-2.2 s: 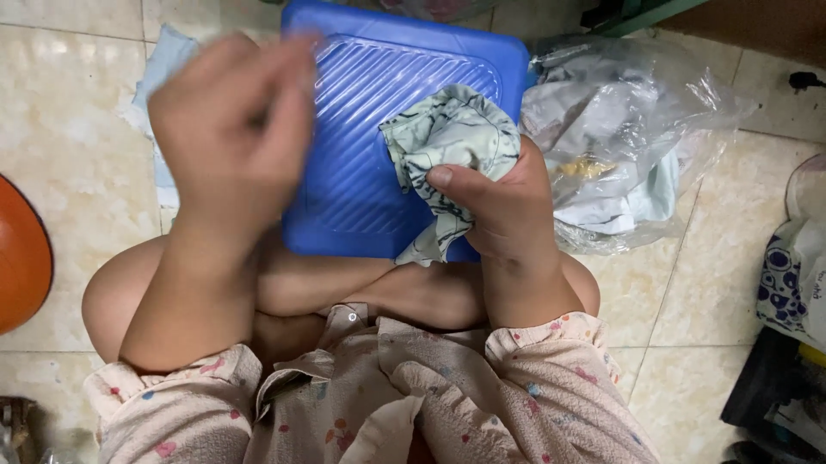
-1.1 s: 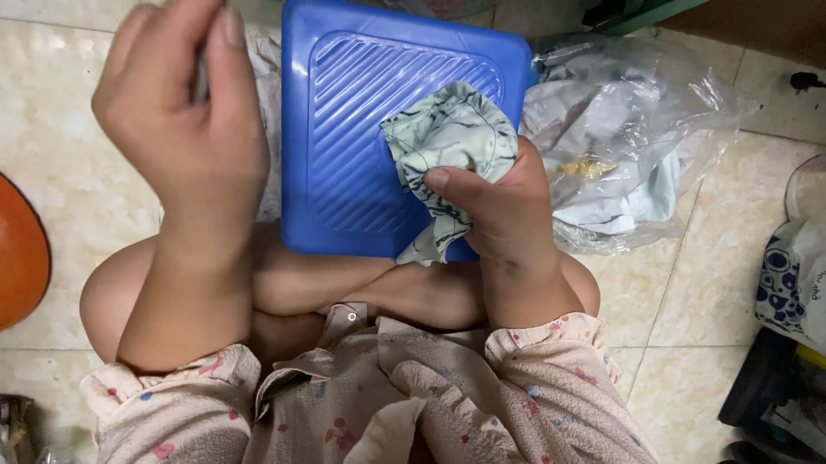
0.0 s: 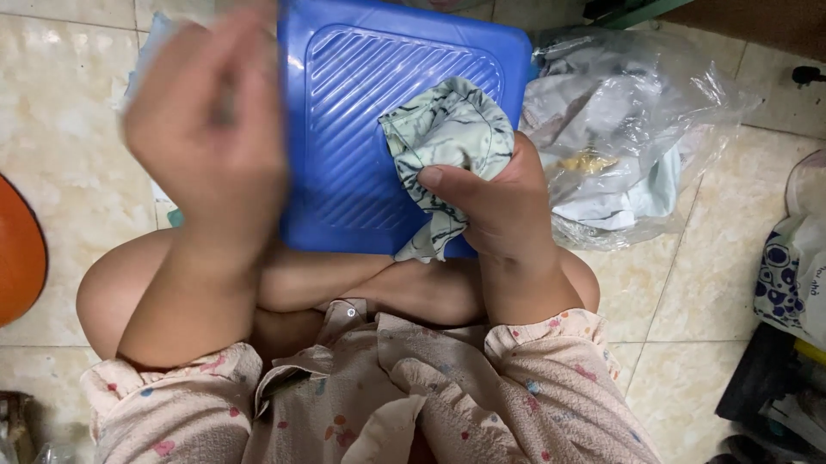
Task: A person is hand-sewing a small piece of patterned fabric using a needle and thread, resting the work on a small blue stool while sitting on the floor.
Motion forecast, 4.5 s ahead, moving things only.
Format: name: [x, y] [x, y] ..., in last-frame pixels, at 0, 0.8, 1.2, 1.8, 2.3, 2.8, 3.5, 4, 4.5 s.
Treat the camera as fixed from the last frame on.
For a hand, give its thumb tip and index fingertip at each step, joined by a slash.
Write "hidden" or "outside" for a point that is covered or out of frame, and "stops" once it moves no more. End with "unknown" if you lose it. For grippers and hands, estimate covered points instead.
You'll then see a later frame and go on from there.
pale green patterned fabric piece: [449, 142] [454, 136] [450, 141] [455, 142] [457, 142] [453, 142] [453, 142] [433, 151] [442, 148]
cream-handled seam ripper: [226, 101] hidden hidden [380, 162] [384, 166] [383, 166] [368, 155] [331, 156] hidden
left hand: [264, 53]/[266, 22] [376, 175]/[399, 148] [358, 129]/[374, 102] [363, 176]/[389, 151] [369, 180]/[395, 155] [368, 178]/[391, 155] [391, 154]/[404, 132] [380, 142]/[386, 114] outside
right hand: [431, 178]/[437, 129] [446, 163]/[449, 120] [429, 182]/[439, 134] [438, 177]/[452, 124] [438, 177]/[448, 125] [436, 178]/[443, 133] [437, 180]/[443, 134] [401, 194]/[402, 156] [421, 190]/[426, 137]

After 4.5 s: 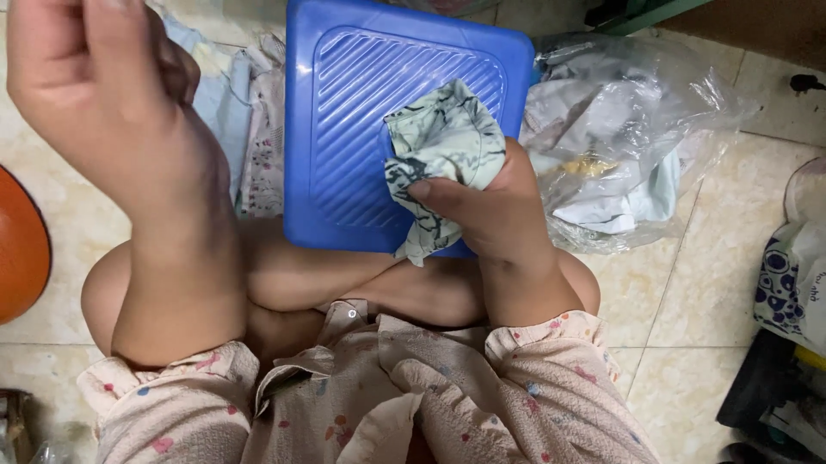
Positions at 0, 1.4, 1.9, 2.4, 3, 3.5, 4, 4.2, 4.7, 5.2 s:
pale green patterned fabric piece: [443, 151] [454, 148] [451, 146] [455, 148] [441, 149] [429, 157] [403, 166] [412, 169] [423, 129] [434, 125]
cream-handled seam ripper: hidden [382, 175] [383, 174] [384, 173] [306, 160] [356, 158] [300, 154] [319, 182] [337, 123] [389, 167]
left hand: outside [377, 179]/[400, 156] [185, 30]/[199, 29] [371, 181]/[395, 161] [361, 146]/[370, 122] [388, 183]/[397, 168] [341, 162]/[336, 156] [361, 177]/[353, 171] [371, 132]/[365, 108] [379, 181]/[398, 138]
right hand: [422, 193]/[427, 140] [437, 186]/[445, 130] [441, 185]/[445, 131] [444, 184]/[450, 122] [419, 191]/[422, 130] [402, 201]/[395, 167] [423, 231]/[434, 234] [458, 228]/[438, 209] [438, 168]/[439, 171] [469, 161]/[465, 171]

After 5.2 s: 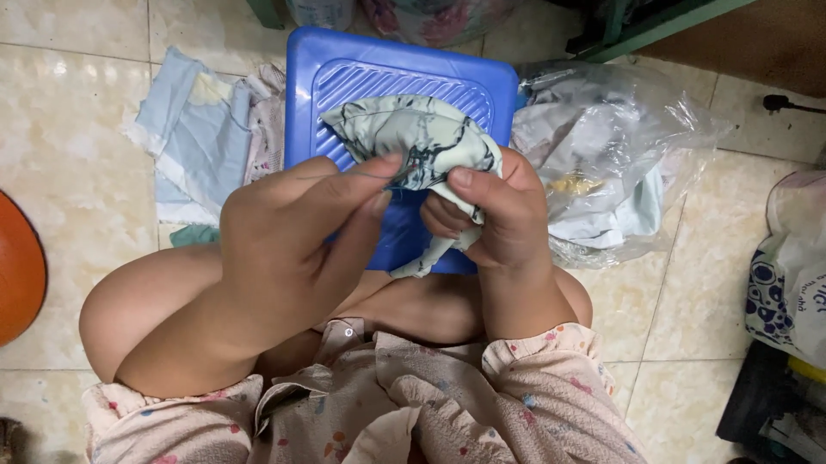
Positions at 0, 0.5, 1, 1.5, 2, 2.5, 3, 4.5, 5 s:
pale green patterned fabric piece: [429, 144] [432, 145] [429, 143] [428, 143] [427, 148] [435, 163] [441, 158] [440, 157] [427, 161]
left hand: [378, 197]/[396, 157] [348, 158]/[359, 130] [367, 194]/[387, 168] [366, 194]/[389, 158] [371, 168]/[380, 134] [157, 43]/[180, 58] [356, 195]/[382, 165] [359, 190]/[381, 163] [307, 130]/[325, 91]
right hand: [462, 177]/[458, 187] [469, 177]/[459, 187] [467, 183]/[453, 182] [462, 185]/[454, 181] [449, 190]/[444, 187] [459, 193]/[451, 188] [455, 193]/[448, 185] [454, 190]/[448, 185] [447, 197]/[443, 192]

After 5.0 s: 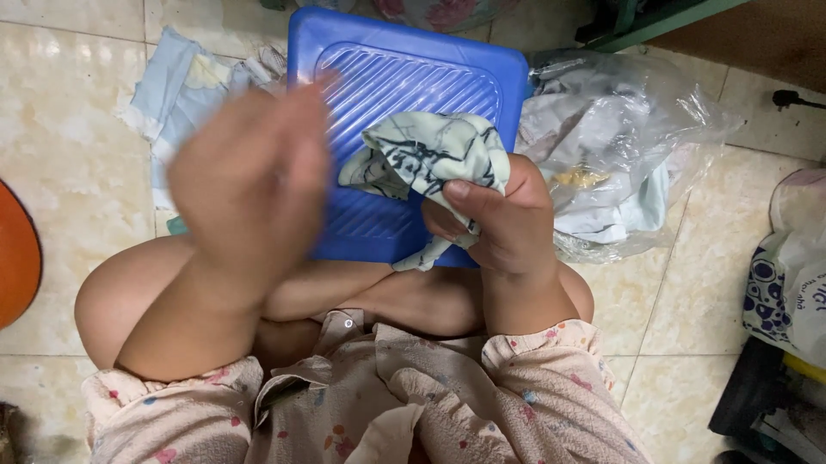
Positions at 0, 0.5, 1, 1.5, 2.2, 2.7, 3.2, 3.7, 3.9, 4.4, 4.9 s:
pale green patterned fabric piece: [436, 155] [452, 150] [449, 155] [448, 154] [434, 158] [447, 153] stops
left hand: [313, 120]/[333, 79] [370, 185]/[394, 163] [372, 182]/[397, 154] [370, 186]/[394, 156] [243, 64]/[248, 22] [376, 189]/[398, 164] [376, 184]/[394, 158] [373, 184]/[394, 159] [376, 170]/[394, 146] [373, 181]/[398, 155] [374, 179]/[395, 154]
right hand: [456, 193]/[451, 188] [468, 182]/[458, 175] [460, 186]/[454, 184] [459, 185]/[453, 183] [450, 193]/[443, 189] [458, 183]/[453, 184] stops

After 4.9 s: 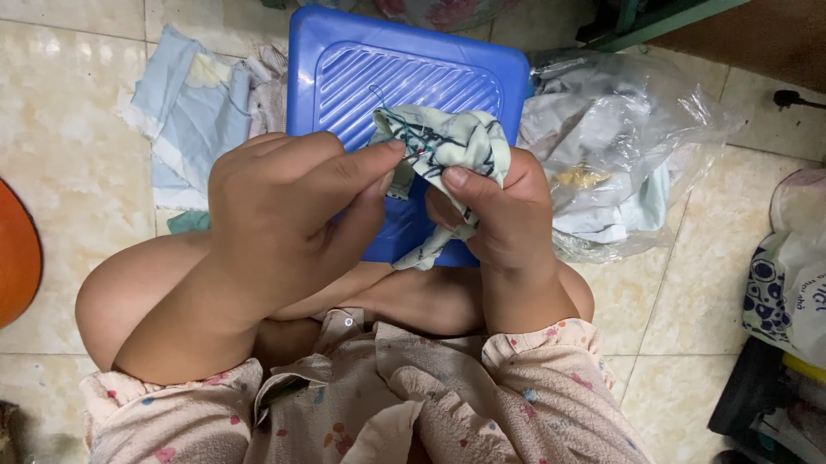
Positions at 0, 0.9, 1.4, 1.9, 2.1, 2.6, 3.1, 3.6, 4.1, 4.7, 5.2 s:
pale green patterned fabric piece: [449, 147] [450, 149] [450, 147] [448, 147] [437, 155] [449, 148] [450, 148] [434, 156] [446, 149] stops
cream-handled seam ripper: [396, 165] [399, 168] [401, 170] [288, 148] [242, 139] [323, 155] [401, 171] [260, 139] [326, 154] [403, 173] hidden
left hand: [375, 176]/[397, 151] [377, 189]/[403, 163] [381, 179]/[400, 155] [386, 179]/[407, 151] [285, 87]/[290, 49] [380, 192]/[404, 163] [379, 186]/[403, 158] [292, 82]/[307, 37] [378, 187]/[402, 166] [384, 180]/[407, 155] [361, 180]/[392, 147]
right hand: [456, 178]/[453, 177] [455, 180]/[453, 171] [449, 178]/[454, 173] [445, 180]/[451, 180] [442, 187]/[450, 188] [458, 177]/[456, 172] [452, 178]/[454, 174] [440, 190]/[443, 189] [451, 183]/[451, 177] stops

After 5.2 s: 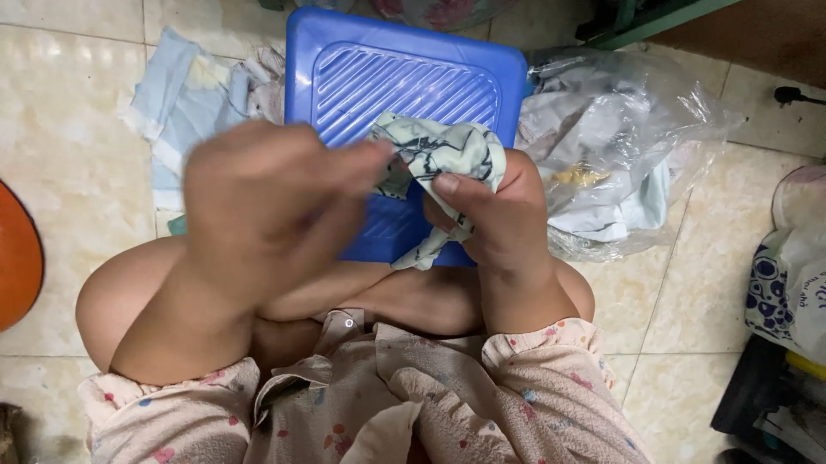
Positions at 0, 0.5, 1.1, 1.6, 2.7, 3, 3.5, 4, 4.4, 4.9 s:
cream-handled seam ripper: hidden hidden [207, 145] hidden [372, 190] [390, 173] [401, 173] [411, 172] [418, 171] hidden
left hand: [359, 182]/[390, 149] [377, 193]/[405, 166] [251, 61]/[259, 79] [377, 193]/[403, 170] [384, 186]/[404, 167] [388, 180]/[409, 155] [394, 187]/[417, 159] [393, 186]/[419, 157] [400, 175]/[426, 152] [405, 185]/[425, 164]
right hand: [447, 185]/[445, 180] [443, 184]/[448, 185] [443, 192]/[428, 175] [443, 182]/[447, 187] [458, 179]/[421, 175] [451, 173]/[445, 182] [452, 179]/[444, 169] [448, 180]/[445, 173] [450, 183]/[444, 186] [436, 192]/[437, 200]

